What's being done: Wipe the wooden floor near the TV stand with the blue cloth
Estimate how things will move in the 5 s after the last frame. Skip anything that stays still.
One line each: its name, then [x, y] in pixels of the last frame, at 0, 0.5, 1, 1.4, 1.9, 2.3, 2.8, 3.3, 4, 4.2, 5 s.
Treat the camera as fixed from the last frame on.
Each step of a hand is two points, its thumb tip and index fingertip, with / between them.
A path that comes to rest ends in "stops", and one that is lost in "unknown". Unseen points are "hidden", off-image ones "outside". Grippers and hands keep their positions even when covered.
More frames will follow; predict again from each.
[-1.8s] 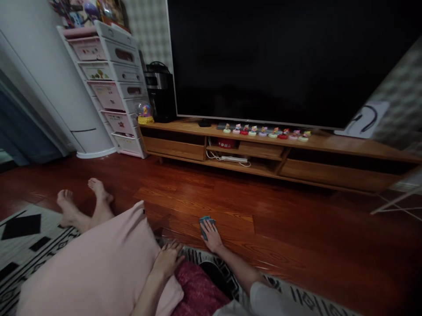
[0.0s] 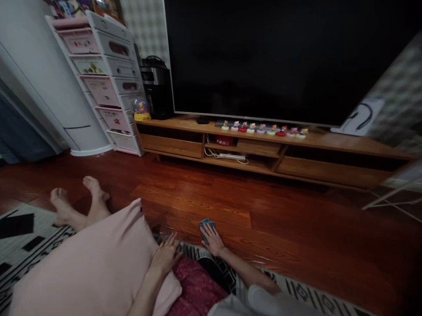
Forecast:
blue cloth: [207, 229] [232, 219] [234, 231] [216, 220] [248, 227] [217, 221] [258, 229] [210, 219] [257, 224] [227, 215] [249, 226]
right hand: [202, 242]/[200, 228] [223, 223]/[226, 213] [231, 239]/[227, 227] [210, 228]/[210, 217] [241, 235]/[240, 224] [210, 230]/[210, 218] [249, 234]/[249, 224] [204, 228]/[204, 216] [246, 223]/[252, 214] [219, 221]/[221, 211] [239, 226]/[244, 218]

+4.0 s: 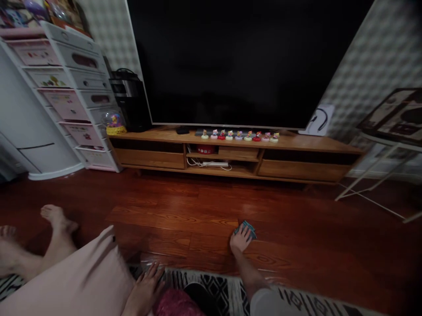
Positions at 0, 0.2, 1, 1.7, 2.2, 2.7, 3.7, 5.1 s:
blue cloth: [246, 231] [215, 226] [238, 235] [234, 231] [192, 243] [237, 231] [233, 220] [214, 238]
right hand: [235, 232]/[240, 222] [208, 235]/[209, 223] [228, 237]/[233, 227] [227, 240]/[227, 230] [188, 256]/[185, 243] [229, 237]/[230, 227] [226, 226]/[227, 218] [206, 250]/[207, 237]

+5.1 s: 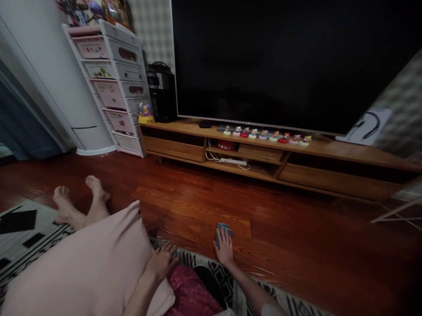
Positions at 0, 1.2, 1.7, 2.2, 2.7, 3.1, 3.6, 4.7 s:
blue cloth: [224, 233] [206, 231] [243, 226] [208, 236] [249, 235] [233, 232] [209, 230] [211, 237]
right hand: [215, 241]/[217, 230] [198, 241]/[200, 226] [236, 231]/[237, 222] [200, 247]/[202, 232] [242, 242]/[243, 231] [223, 239]/[227, 229] [207, 242]/[203, 229] [210, 249]/[206, 236]

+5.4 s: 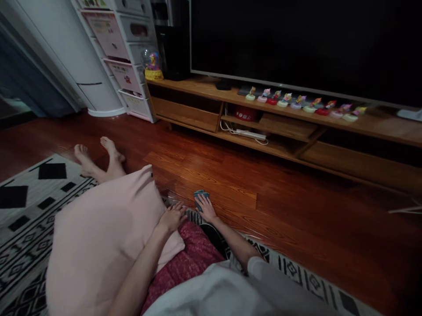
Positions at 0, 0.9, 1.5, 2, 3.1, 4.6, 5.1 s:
blue cloth: [201, 198] [210, 196] [247, 199] [207, 207] [219, 187] [224, 195] [223, 213]
right hand: [198, 207]/[197, 198] [205, 204]/[205, 194] [238, 199]/[243, 194] [203, 217]/[200, 207] [214, 192]/[213, 184] [218, 202]/[217, 193] [220, 223]/[217, 213]

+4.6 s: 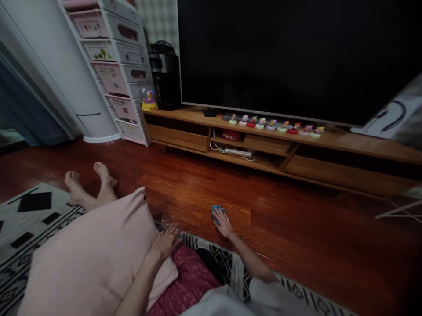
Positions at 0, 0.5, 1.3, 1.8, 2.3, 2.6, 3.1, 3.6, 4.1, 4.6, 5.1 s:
blue cloth: [218, 213] [218, 234] [211, 228] [220, 208] [224, 218] [218, 208] [216, 217] [215, 229] [212, 206] [213, 230] [207, 218]
right hand: [213, 221]/[211, 212] [216, 245]/[212, 234] [209, 241]/[205, 229] [213, 212]/[213, 204] [217, 226]/[216, 216] [211, 213]/[212, 206] [210, 225]/[209, 215] [209, 239]/[207, 226] [205, 213]/[205, 205] [207, 243]/[206, 230] [201, 229]/[199, 218]

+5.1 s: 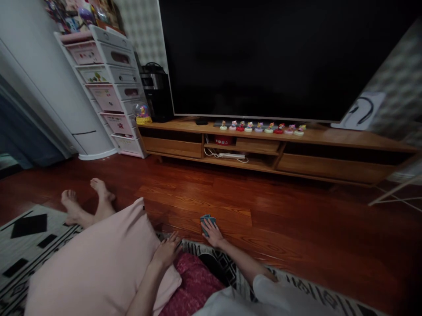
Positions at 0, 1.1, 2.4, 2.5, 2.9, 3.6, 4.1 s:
blue cloth: [208, 224] [212, 240] [205, 218] [207, 228] [207, 218] [206, 223] [206, 232]
right hand: [203, 236]/[200, 224] [209, 255]/[204, 241] [200, 229]/[197, 219] [203, 242]/[199, 230] [203, 228]/[199, 218] [204, 235]/[198, 225] [206, 246]/[198, 235]

